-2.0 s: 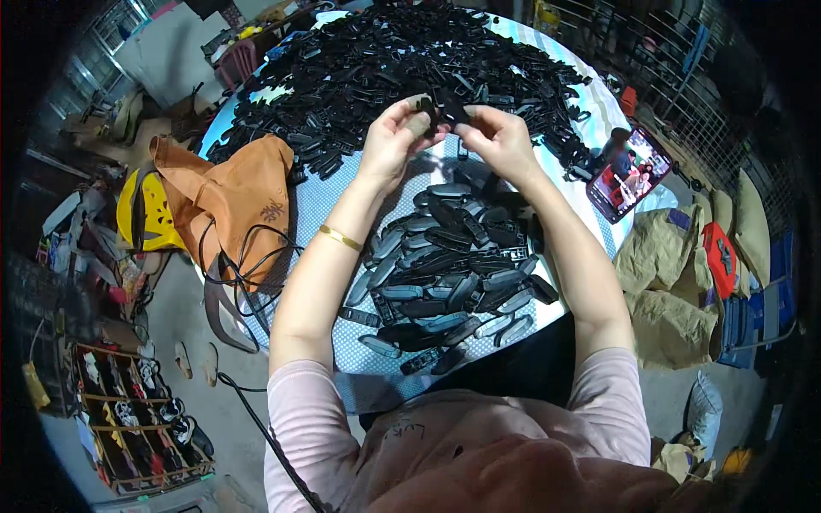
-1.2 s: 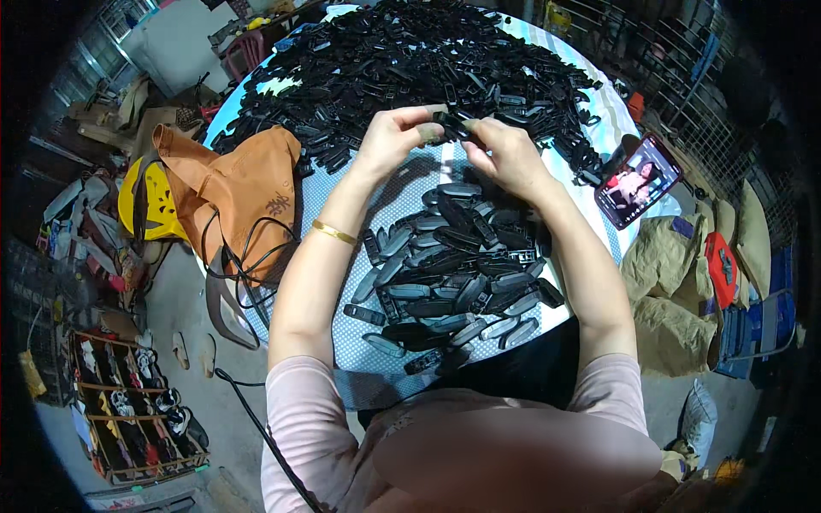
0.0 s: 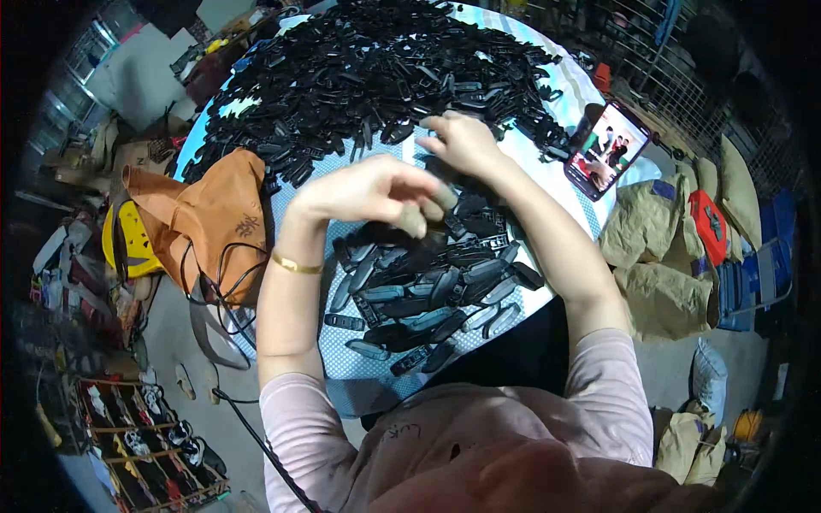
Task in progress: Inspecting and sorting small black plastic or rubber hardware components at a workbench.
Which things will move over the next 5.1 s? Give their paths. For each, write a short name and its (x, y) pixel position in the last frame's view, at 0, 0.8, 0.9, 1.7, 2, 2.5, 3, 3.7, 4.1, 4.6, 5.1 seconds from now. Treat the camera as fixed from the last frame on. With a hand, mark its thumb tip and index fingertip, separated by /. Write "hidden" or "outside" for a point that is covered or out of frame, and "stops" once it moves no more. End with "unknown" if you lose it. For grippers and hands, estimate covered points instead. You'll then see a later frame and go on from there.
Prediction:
black plastic clip: hidden (406, 121) (405, 123) (401, 131) (398, 119) (403, 145) (431, 255) stops
black plastic clip: hidden hidden hidden hidden hidden hidden hidden hidden (413, 119) (401, 131) (406, 130)
left hand: (414, 214)/(435, 197) (400, 126)/(410, 123) (399, 126)/(410, 122) (397, 138)/(403, 121) (388, 117)/(395, 107) (396, 136)/(409, 125) (424, 136)/(428, 122) (451, 139)/(444, 132) (404, 116)/(412, 109) (396, 131)/(400, 114) (392, 125)/(404, 113)
right hand: (414, 141)/(425, 129) (429, 117)/(417, 107) (426, 119)/(414, 110) (414, 129)/(407, 120) (400, 137)/(409, 129) (421, 156)/(419, 141) (461, 123)/(463, 118) (472, 106)/(481, 100) (426, 112)/(422, 118) (411, 133)/(414, 136) (398, 154)/(403, 154)

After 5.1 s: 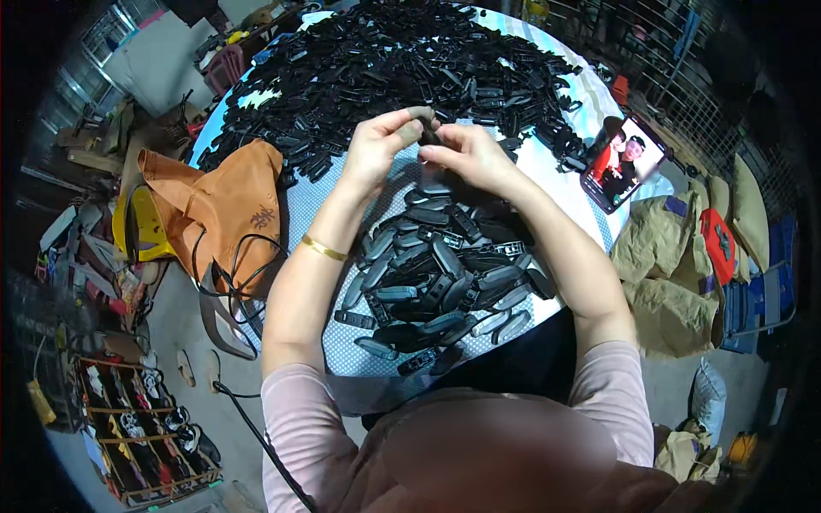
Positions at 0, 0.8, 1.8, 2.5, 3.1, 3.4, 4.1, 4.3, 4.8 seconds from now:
black plastic clip: hidden hidden (434, 111) (437, 115) (433, 115) (441, 117) (441, 120) (440, 133) (437, 138)
left hand: (416, 125)/(428, 114) (470, 159)/(472, 144) (425, 125)/(422, 102) (426, 130)/(423, 110) (432, 123)/(430, 104) (429, 112)/(436, 100) (424, 110)/(431, 100) (435, 130)/(433, 107) (437, 140)/(435, 106)
right hand: (420, 155)/(424, 155) (502, 117)/(512, 115) (459, 114)/(462, 93) (458, 114)/(463, 98) (441, 133)/(438, 109) (436, 137)/(435, 124) (440, 137)/(443, 112) (434, 150)/(432, 122) (433, 151)/(421, 126)

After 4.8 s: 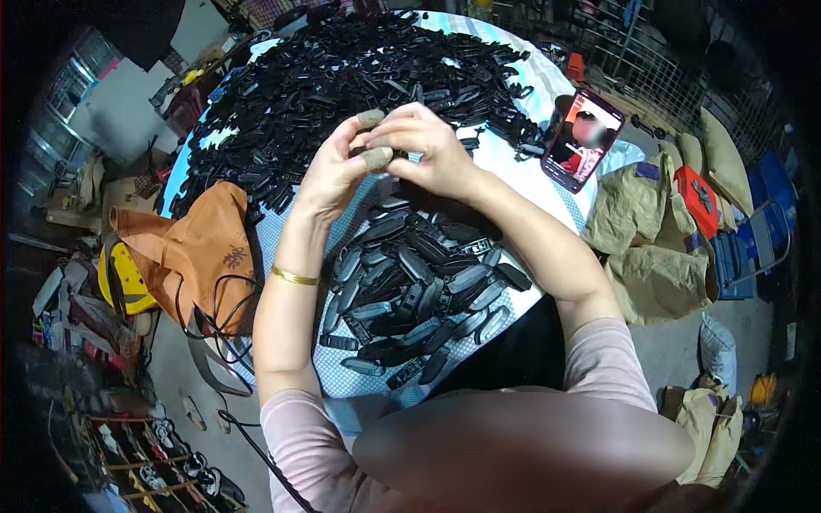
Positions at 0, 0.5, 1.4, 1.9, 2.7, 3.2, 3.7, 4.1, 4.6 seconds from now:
black plastic clip: (389, 150) (396, 132) hidden hidden hidden hidden hidden hidden hidden
black plastic clip: hidden hidden (414, 121) (389, 129) (388, 136) hidden hidden hidden hidden
black plastic clip: hidden hidden hidden hidden hidden hidden (416, 153) (406, 151) (395, 131)
left hand: (388, 153)/(383, 119) (381, 146)/(379, 123) (414, 123)/(418, 120) (391, 139)/(391, 118) (379, 133)/(385, 120) (417, 209)/(431, 176) (415, 167)/(412, 148) (403, 171)/(400, 146) (393, 145)/(392, 129)
right hand: (387, 164)/(370, 142) (409, 145)/(401, 118) (418, 151)/(430, 142) (409, 130)/(405, 117) (382, 156)/(387, 157) (477, 160)/(470, 138) (433, 137)/(425, 132) (424, 139)/(419, 131) (408, 115)/(397, 108)

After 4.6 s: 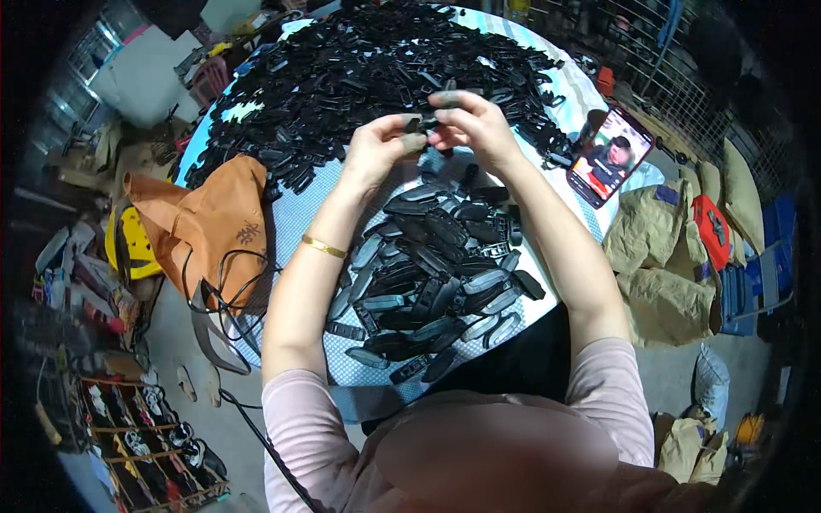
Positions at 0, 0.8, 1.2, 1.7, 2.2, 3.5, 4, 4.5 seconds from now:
left hand: (421, 138)/(421, 123) (413, 131)/(411, 111) (402, 117)/(412, 106) (445, 197)/(468, 175) (435, 157)/(434, 147) (400, 122)/(397, 104) (405, 118)/(410, 103) (442, 181)/(465, 153)
right hand: (439, 111)/(428, 102) (427, 121)/(423, 125) (411, 143)/(415, 144) (523, 121)/(546, 111) (493, 117)/(498, 95) (424, 124)/(423, 103) (411, 131)/(418, 113) (489, 116)/(480, 110)

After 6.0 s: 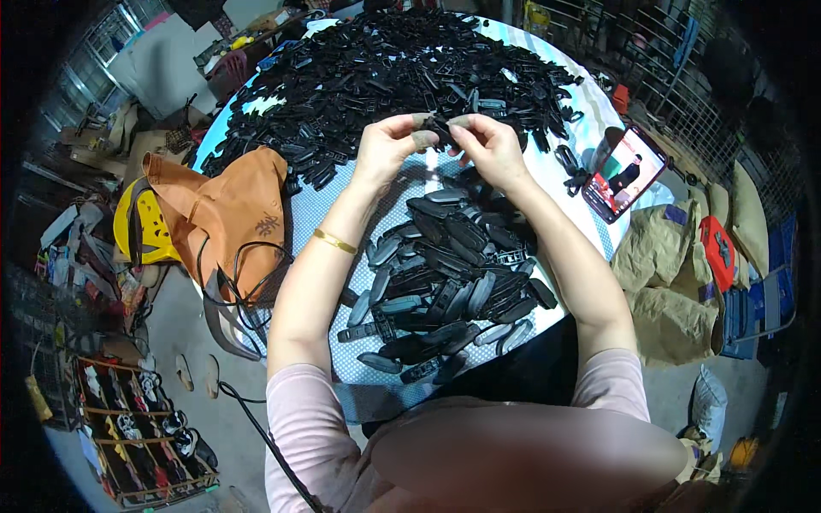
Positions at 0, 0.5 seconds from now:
right hand: (451, 132)/(446, 129) (434, 153)/(440, 148)

